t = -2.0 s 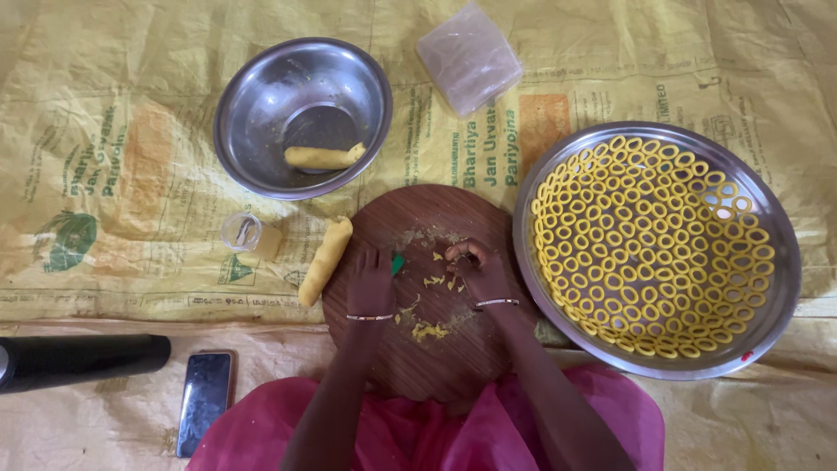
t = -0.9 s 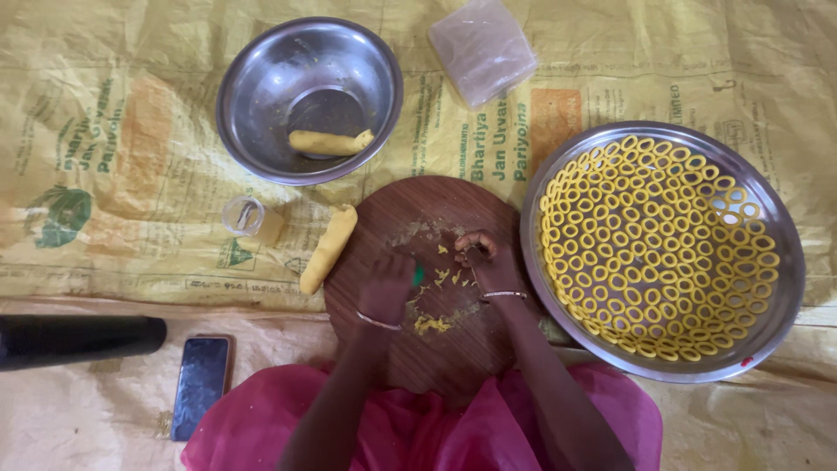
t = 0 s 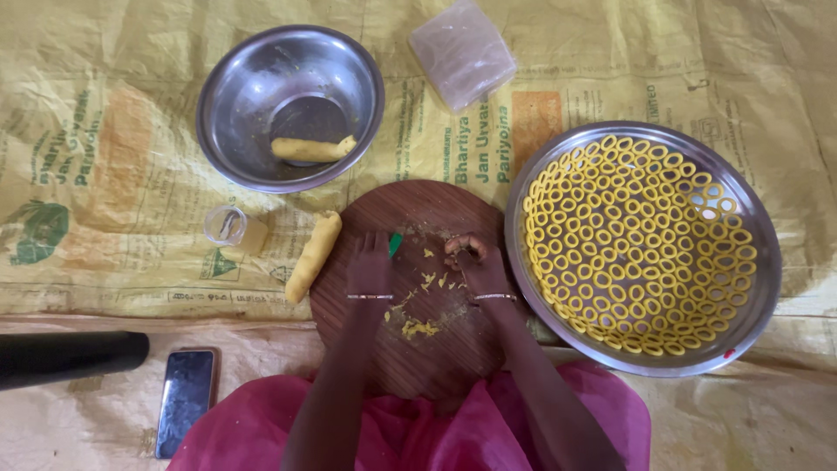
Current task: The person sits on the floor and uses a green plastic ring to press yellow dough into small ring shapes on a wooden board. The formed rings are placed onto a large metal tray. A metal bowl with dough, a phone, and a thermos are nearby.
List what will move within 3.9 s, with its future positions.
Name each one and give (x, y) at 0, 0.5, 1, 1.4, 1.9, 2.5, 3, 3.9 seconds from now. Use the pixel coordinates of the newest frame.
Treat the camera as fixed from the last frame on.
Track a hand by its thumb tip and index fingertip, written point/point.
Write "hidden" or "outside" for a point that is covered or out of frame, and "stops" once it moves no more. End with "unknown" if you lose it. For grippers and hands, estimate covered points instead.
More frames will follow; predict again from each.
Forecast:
green plastic ring-shaped lid: (394, 243) (416, 256) (428, 254) (421, 236) (436, 239) (440, 237) (433, 232) (432, 224)
left hand: (386, 254)/(387, 241) (408, 257)/(406, 240) (410, 261)/(414, 236) (409, 245)/(415, 227) (419, 240)/(420, 224) (425, 242)/(427, 224) (418, 246)/(423, 224) (420, 228)/(423, 213)
right hand: (458, 252)/(450, 249) (458, 252)/(449, 249) (457, 252)/(448, 248) (457, 251)/(451, 246) (458, 251)/(450, 246) (463, 248)/(456, 244) (475, 245)/(469, 240) (476, 248)/(469, 243)

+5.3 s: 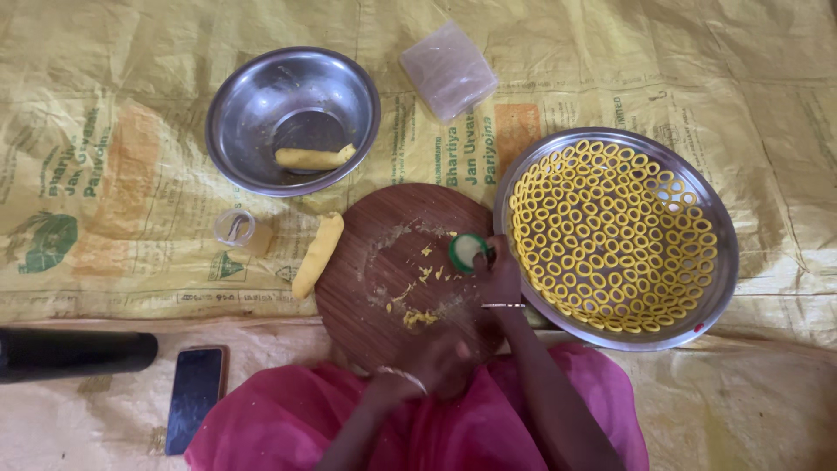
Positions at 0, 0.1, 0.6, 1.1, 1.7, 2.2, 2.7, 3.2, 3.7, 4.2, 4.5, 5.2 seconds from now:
green plastic ring-shaped lid: (468, 253) (477, 254) (468, 260) (452, 306) (468, 290) (451, 302) (460, 290) (445, 306) (460, 293) (452, 295) (447, 301) (440, 311)
left hand: (458, 356)/(455, 351) (479, 412)/(482, 400) (492, 402)/(479, 400) (441, 378)/(446, 369) (385, 341)/(335, 300) (383, 340)/(338, 290) stops
right hand: (476, 257)/(483, 245) (482, 267)/(494, 252) (483, 271)/(479, 252) (468, 306)/(463, 287) (477, 293)/(478, 282) (470, 299)/(466, 284) (460, 319)/(456, 292) (460, 311)/(452, 289) (467, 304)/(463, 286) (462, 308)/(452, 285) (464, 308)/(451, 286) (457, 305)/(451, 292)

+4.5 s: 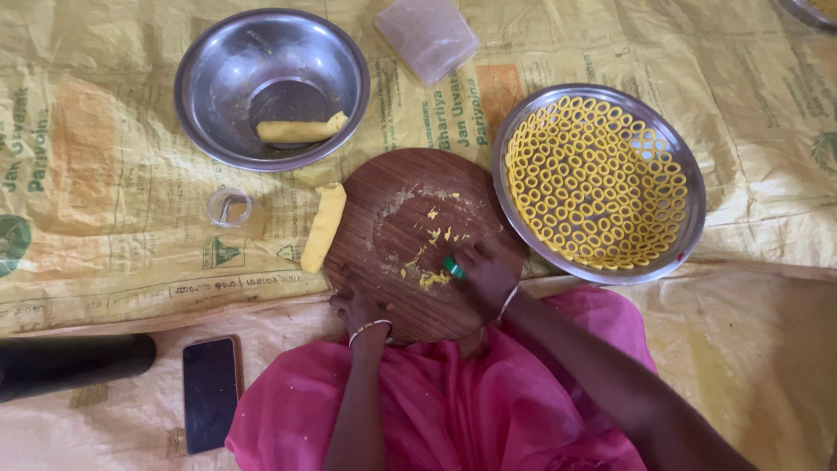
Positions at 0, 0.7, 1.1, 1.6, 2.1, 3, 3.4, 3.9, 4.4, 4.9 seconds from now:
green plastic ring-shaped lid: (452, 267) (442, 279) (441, 277) (445, 264) (426, 261) (355, 259) (347, 251) (368, 265) stops
left hand: (389, 311)/(338, 266) (387, 311)/(335, 267) (390, 312)/(335, 268) (388, 311)/(335, 268) (396, 279)/(386, 266) (346, 268)/(324, 254) (350, 270)/(333, 253) (360, 273)/(351, 260) (386, 277)/(378, 267) (364, 284)/(354, 252)
right hand: (468, 272)/(456, 251) (458, 271)/(452, 259) (455, 281)/(446, 265) (453, 269)/(451, 250) (427, 263)/(430, 243) (450, 249)/(446, 240) (455, 244)/(447, 242) (450, 223)/(442, 219) (447, 230)/(438, 221) (438, 240)/(430, 230)

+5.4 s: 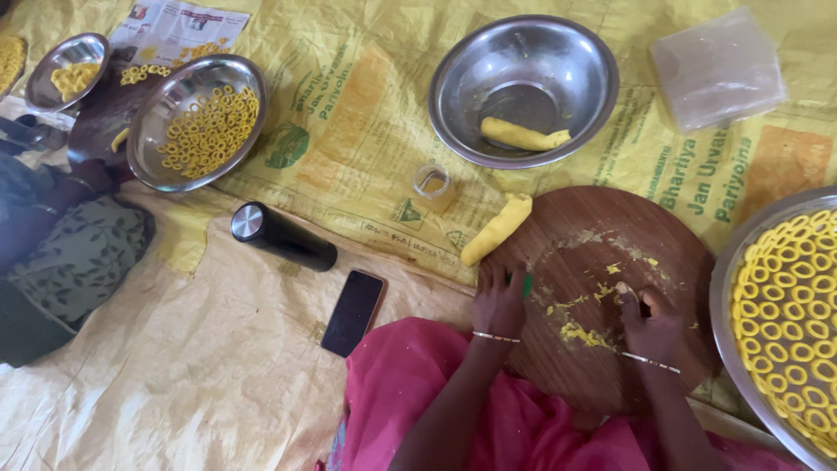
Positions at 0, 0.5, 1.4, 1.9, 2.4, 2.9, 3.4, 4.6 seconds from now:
green plastic ring-shaped lid: (526, 284) (527, 280) (531, 274) (519, 274) (538, 280) (531, 261) (539, 291) (543, 305)
left hand: (515, 290)/(520, 260) (516, 286)/(518, 262) (521, 283)/(519, 270) (509, 286)/(509, 265) (523, 290)/(524, 269) (527, 270)/(525, 252) (529, 292)/(534, 278) (545, 314)/(544, 291)
right hand: (622, 291)/(631, 302) (632, 291)/(630, 279) (629, 293)/(621, 285) (618, 284)/(607, 280) (616, 294)/(606, 286) (616, 299)/(606, 283) (619, 300)/(609, 283) (628, 299)/(618, 287)

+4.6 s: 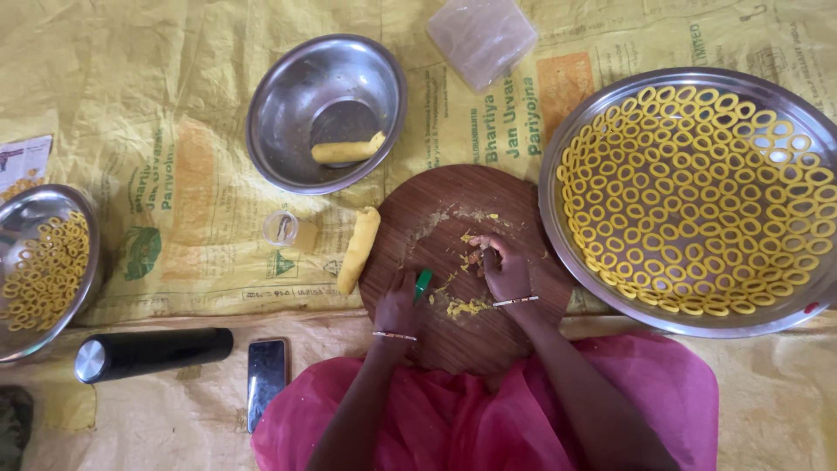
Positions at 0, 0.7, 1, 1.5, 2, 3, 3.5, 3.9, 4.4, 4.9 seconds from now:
green plastic ring-shaped lid: (421, 284) (413, 273) (417, 270) (430, 281) (429, 270) (442, 237) (444, 249) (465, 246) (466, 265) (467, 285)
left hand: (426, 291)/(416, 271) (411, 283)/(408, 265) (416, 287)/(410, 265) (424, 288)/(425, 272) (423, 286)/(413, 266) (443, 237)/(438, 235) (457, 236)/(449, 223) (461, 238)/(451, 216) (456, 259)/(436, 228) (441, 278)/(411, 241)
right hand: (485, 248)/(474, 240) (490, 247)/(478, 239) (490, 249)/(475, 239) (489, 250)/(475, 238) (508, 249)/(492, 237) (525, 237)/(514, 224) (502, 250)/(489, 240) (472, 262)/(459, 234) (447, 249)/(437, 236) (478, 282)/(461, 269)

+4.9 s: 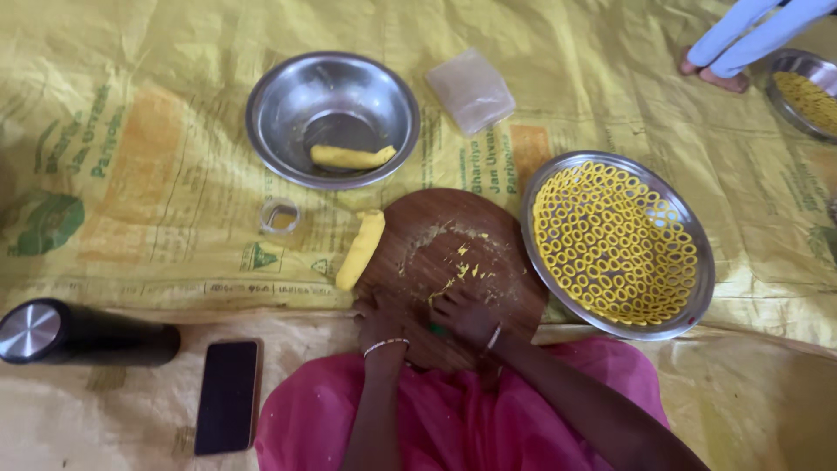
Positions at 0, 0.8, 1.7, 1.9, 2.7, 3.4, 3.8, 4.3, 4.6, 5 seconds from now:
green plastic ring-shaped lid: (438, 328) (418, 310) (416, 276) (419, 302) (418, 287) (440, 295) (456, 328) (436, 315) (452, 327) (430, 308)
right hand: (447, 327)/(434, 314) (427, 309)/(414, 297) (428, 285)/(413, 264) (431, 308)/(416, 286) (432, 292)/(422, 273) (460, 299)/(438, 281) (469, 328)/(452, 319) (446, 307)/(429, 294) (462, 327)/(449, 317) (442, 307)/(428, 298)

